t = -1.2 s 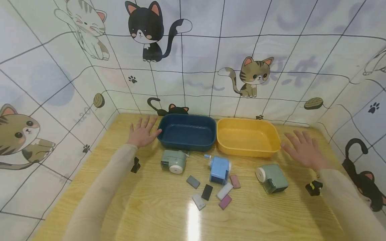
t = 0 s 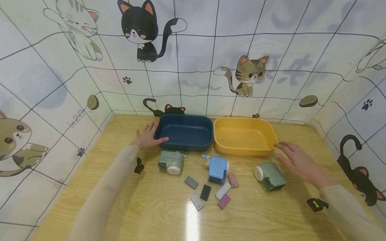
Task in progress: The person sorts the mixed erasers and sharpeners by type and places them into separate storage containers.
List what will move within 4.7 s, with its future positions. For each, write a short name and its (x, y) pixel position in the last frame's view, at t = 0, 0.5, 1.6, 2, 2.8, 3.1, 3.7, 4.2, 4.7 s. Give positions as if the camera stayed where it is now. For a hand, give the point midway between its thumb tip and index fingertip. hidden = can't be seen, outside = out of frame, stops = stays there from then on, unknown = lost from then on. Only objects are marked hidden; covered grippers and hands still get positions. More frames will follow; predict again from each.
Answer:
green pencil sharpener: (270, 176) (270, 176) (270, 176) (269, 176) (270, 176) (270, 176) (268, 174) (265, 172) (263, 169)
right hand: (278, 150) (277, 158) (273, 166) (274, 169) (271, 175) (270, 176) (268, 175) (266, 172) (264, 169)

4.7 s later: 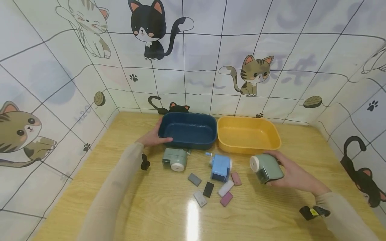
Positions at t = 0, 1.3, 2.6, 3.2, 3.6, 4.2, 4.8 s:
green pencil sharpener: (267, 168) (255, 150) (253, 132) (247, 126) (245, 125) (240, 127) (232, 133)
right hand: (268, 168) (256, 150) (253, 132) (248, 126) (246, 124) (240, 127) (232, 135)

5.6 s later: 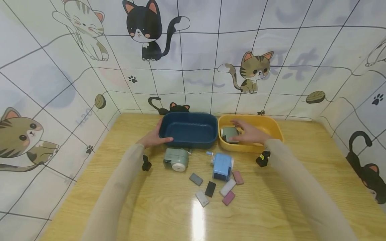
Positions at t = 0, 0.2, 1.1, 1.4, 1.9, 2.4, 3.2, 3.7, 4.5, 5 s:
right hand: (232, 130) (234, 129) (229, 137) (228, 140) (225, 146) (224, 154) (223, 159) (223, 161) (223, 165) (223, 165)

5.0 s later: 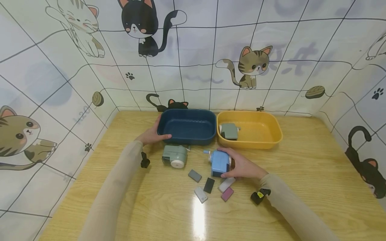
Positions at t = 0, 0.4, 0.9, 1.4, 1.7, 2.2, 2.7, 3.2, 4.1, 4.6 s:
blue pencil sharpener: (220, 163) (222, 163) (223, 159) (231, 154) (234, 149) (237, 145) (241, 142) (244, 139) (250, 131) (252, 128)
right hand: (222, 162) (223, 161) (225, 157) (232, 153) (236, 149) (239, 144) (242, 141) (246, 138) (253, 129) (255, 126)

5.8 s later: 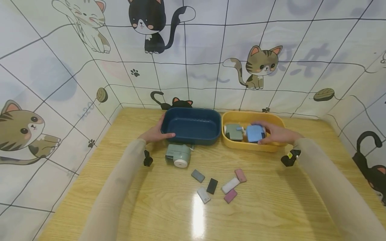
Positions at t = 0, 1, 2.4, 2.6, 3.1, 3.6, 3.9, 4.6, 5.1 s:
right hand: (257, 133) (253, 133) (237, 143) (233, 145) (228, 149) (219, 152) (215, 154) (208, 153) (204, 153)

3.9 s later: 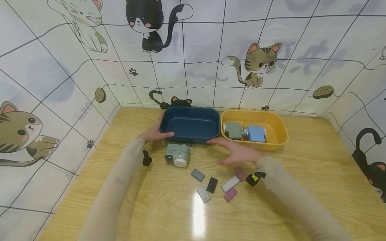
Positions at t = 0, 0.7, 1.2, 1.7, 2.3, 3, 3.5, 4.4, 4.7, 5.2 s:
green pencil sharpener: (177, 155) (177, 155) (177, 155) (177, 155) (177, 155) (178, 154) (179, 158) (181, 159) (183, 158) (192, 152)
right hand: (214, 153) (208, 152) (204, 152) (196, 153) (185, 153) (181, 156) (182, 158) (184, 159) (187, 158) (196, 153)

